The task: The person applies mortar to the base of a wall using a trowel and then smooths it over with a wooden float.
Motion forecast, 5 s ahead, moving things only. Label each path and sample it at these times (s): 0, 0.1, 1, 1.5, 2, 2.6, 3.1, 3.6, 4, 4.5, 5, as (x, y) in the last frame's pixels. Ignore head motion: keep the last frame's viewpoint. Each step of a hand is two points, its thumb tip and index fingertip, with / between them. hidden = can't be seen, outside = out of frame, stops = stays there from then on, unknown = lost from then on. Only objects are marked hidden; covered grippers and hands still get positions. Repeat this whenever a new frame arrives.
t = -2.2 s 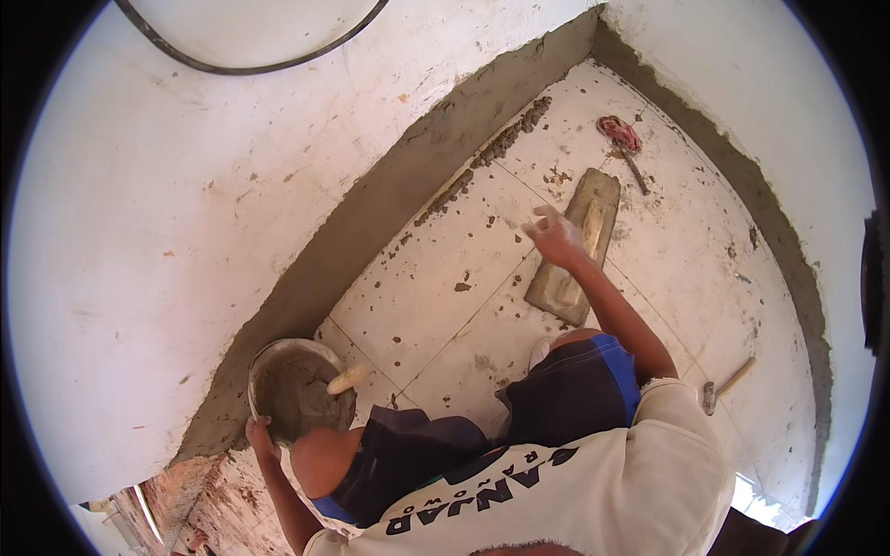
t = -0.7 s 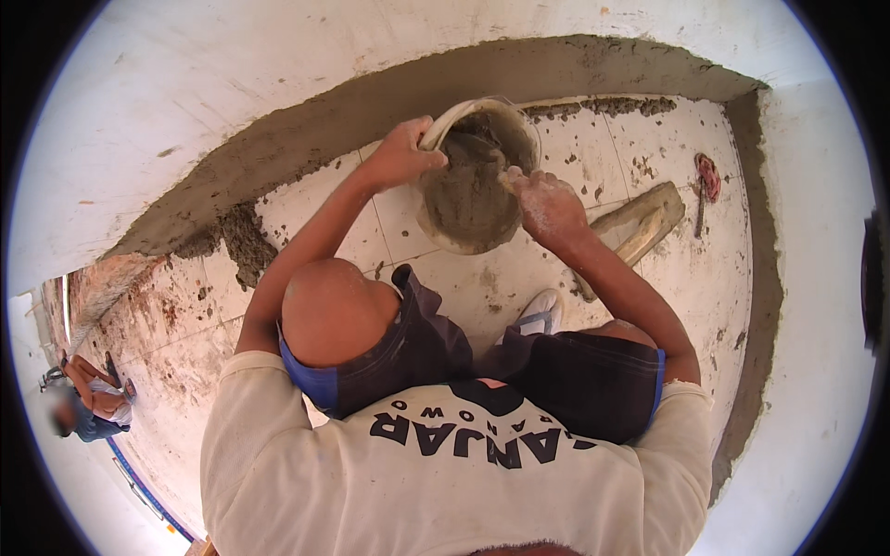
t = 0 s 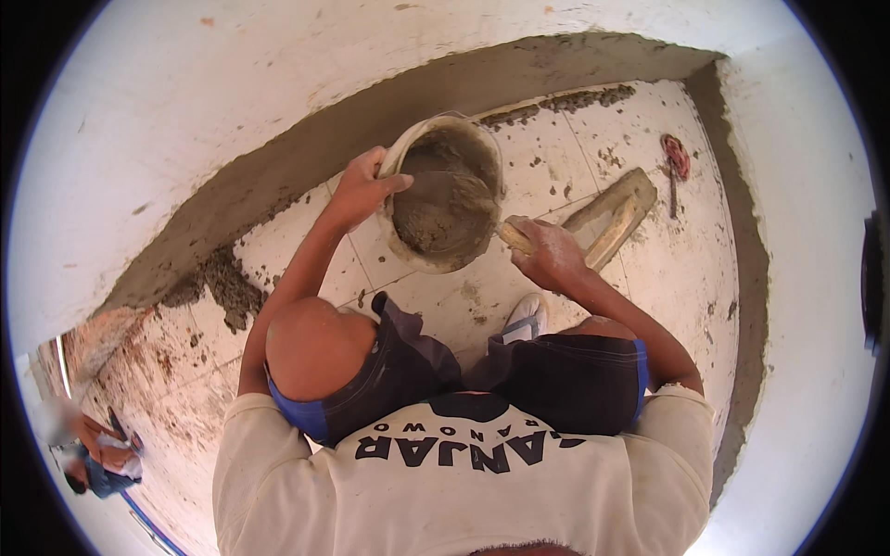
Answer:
round mortar bucket: (441, 192) (443, 191) (409, 202) (399, 200) stops
pointed trowel with wooden handle: (477, 215) (471, 220) (608, 163) (690, 117) (636, 124) (567, 97) (516, 83) (495, 88) (472, 83) (471, 89) (426, 100)
left hand: (412, 178)/(398, 174) (411, 177)/(398, 173) (346, 211)/(346, 210) (309, 194)/(300, 193) outside outside outside outside outside outside outside
right hand: (519, 255)/(515, 223) (506, 259)/(504, 231) (600, 211)/(593, 205) (652, 124)/(649, 126) (575, 105)/(595, 122) (534, 107)/(533, 110) (478, 94)/(485, 95) (461, 96)/(466, 98) (438, 91)/(448, 96) (438, 102)/(444, 105) (405, 116)/(412, 121)

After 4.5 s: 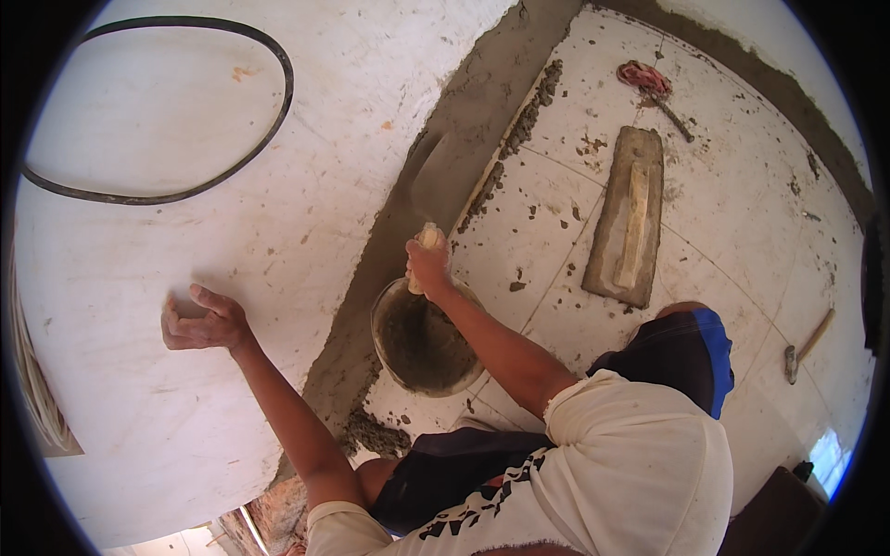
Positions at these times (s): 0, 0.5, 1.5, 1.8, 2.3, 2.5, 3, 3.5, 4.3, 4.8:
pointed trowel with wooden handle: (432, 203) (410, 237) (437, 208) (492, 141) (461, 139) (447, 154) (428, 189) (484, 165) (430, 185) (509, 128)
right hand: (408, 244)/(416, 240) (394, 272)/(404, 269) (418, 242)/(428, 239) (470, 166)/(476, 166) (442, 184)/(447, 177) (440, 203)/(442, 197) (406, 232)/(412, 229) (466, 195)/(469, 197) (420, 229)/(421, 226) (504, 148)/(502, 149)

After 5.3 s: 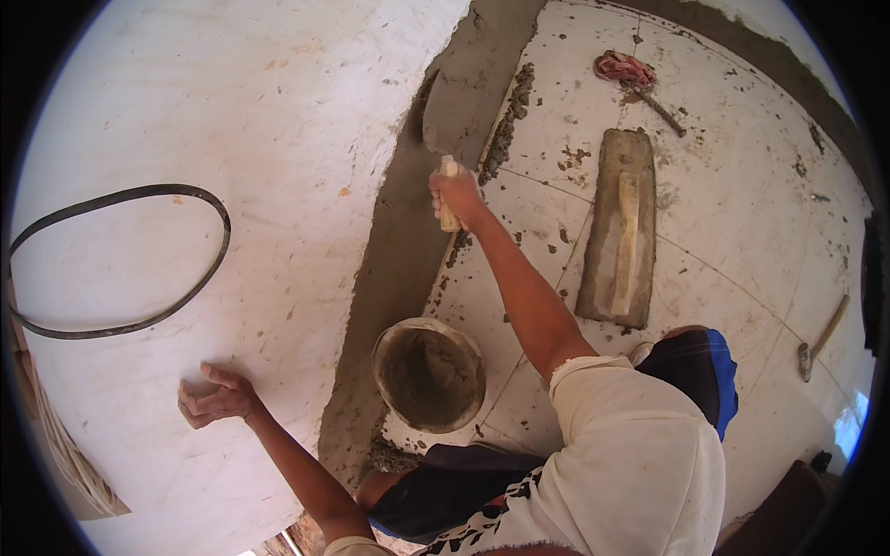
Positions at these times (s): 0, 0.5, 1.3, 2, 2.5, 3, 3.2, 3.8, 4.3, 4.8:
pointed trowel with wooden handle: (445, 136) (474, 96) (478, 103) (428, 200) (389, 250) (411, 224) (414, 222) (445, 206) (420, 205) (384, 269)
left hand: (200, 362)/(182, 384) (200, 360)/(182, 384) (200, 364)/(183, 389) (203, 359)/(184, 383) (204, 358)/(185, 381) (203, 359)/(185, 382) (204, 357)/(186, 380) (203, 357)/(185, 379) (207, 359)/(186, 381) (395, 370)/(382, 365)
right hand: (430, 179)/(435, 181) (458, 132)/(461, 131) (470, 137)/(490, 126) (419, 245)/(423, 240) (378, 295)/(383, 292) (393, 262)/(401, 261) (405, 263)/(419, 254) (424, 231)/(427, 233) (408, 249)/(414, 246) (439, 301)/(430, 267)

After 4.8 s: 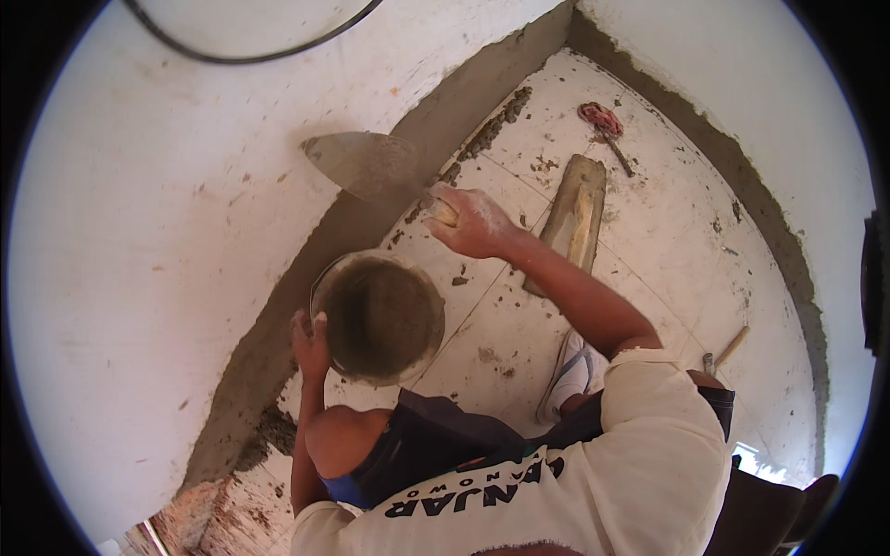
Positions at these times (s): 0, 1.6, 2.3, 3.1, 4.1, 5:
round mortar bucket: (378, 317) (412, 310) (406, 312) (409, 311) (358, 300) (358, 300)
pointed trowel with wooden handle: (389, 178) (457, 276) (442, 342) (443, 341) (542, 171) (619, 60)
left hand: (323, 316)/(304, 311) (380, 290)/(375, 271) (375, 290)/(372, 273) (371, 290)/(369, 273) (295, 289)/(283, 286) outside
right hand: (435, 224)/(435, 191) (505, 308)/(501, 290) (476, 359)/(470, 343) (471, 360)/(470, 337) (580, 198)/(562, 198) (615, 70)/(613, 73)

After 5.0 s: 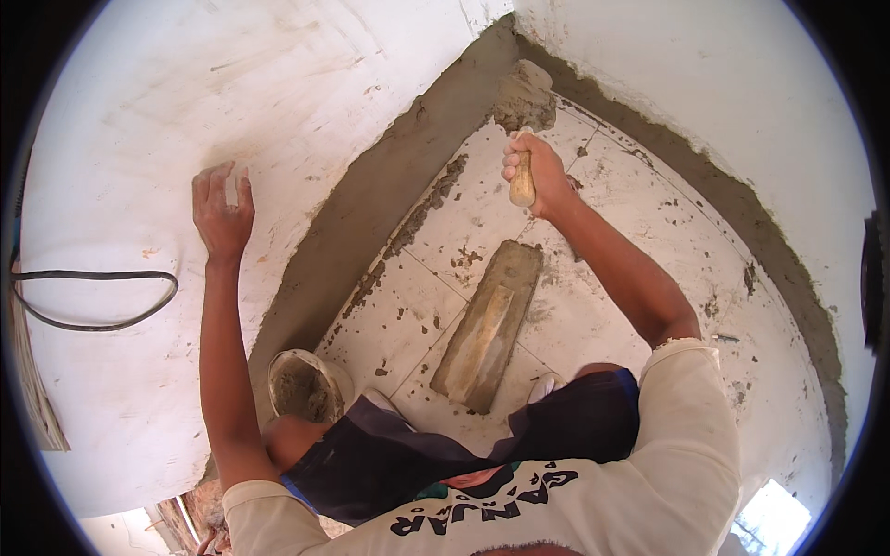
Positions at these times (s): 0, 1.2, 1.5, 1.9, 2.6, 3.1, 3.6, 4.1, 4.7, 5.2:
pointed trowel with wooden handle: (524, 118) (414, 151) (458, 156) (449, 135) (392, 175) (457, 137) (463, 107) (434, 109) (472, 136) (444, 144)
left hand: (243, 173)/(234, 162) (247, 155)/(231, 148) (232, 179)/(212, 169) stops
right hand: (517, 137)/(519, 141) (389, 184)/(409, 176) (450, 174)/(458, 173) (434, 160)/(440, 159) (375, 206)/(392, 194) (436, 155)/(439, 159) (438, 125)/(442, 127) (423, 143)/(425, 141) (461, 151)/(462, 152) (426, 169)/(429, 170)

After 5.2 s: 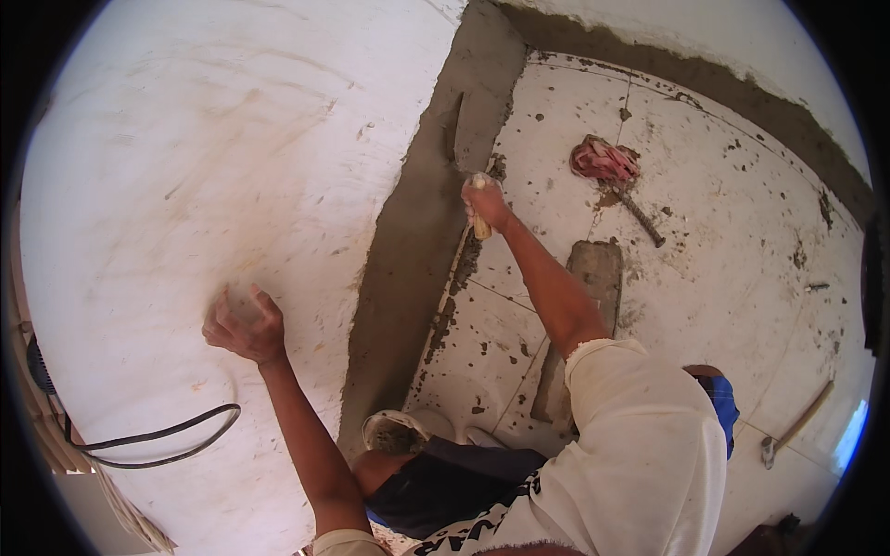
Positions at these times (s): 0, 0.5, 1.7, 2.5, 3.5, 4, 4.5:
pointed trowel with wooden handle: (469, 156) (437, 185) (507, 141) (439, 180) (497, 130) (470, 175) (398, 258)
right hand: (460, 190)/(464, 189) (440, 222)/(442, 220) (503, 166)/(503, 166) (437, 218)/(442, 216) (485, 152)/(497, 152) (458, 198)/(462, 204) (403, 289)/(407, 285)

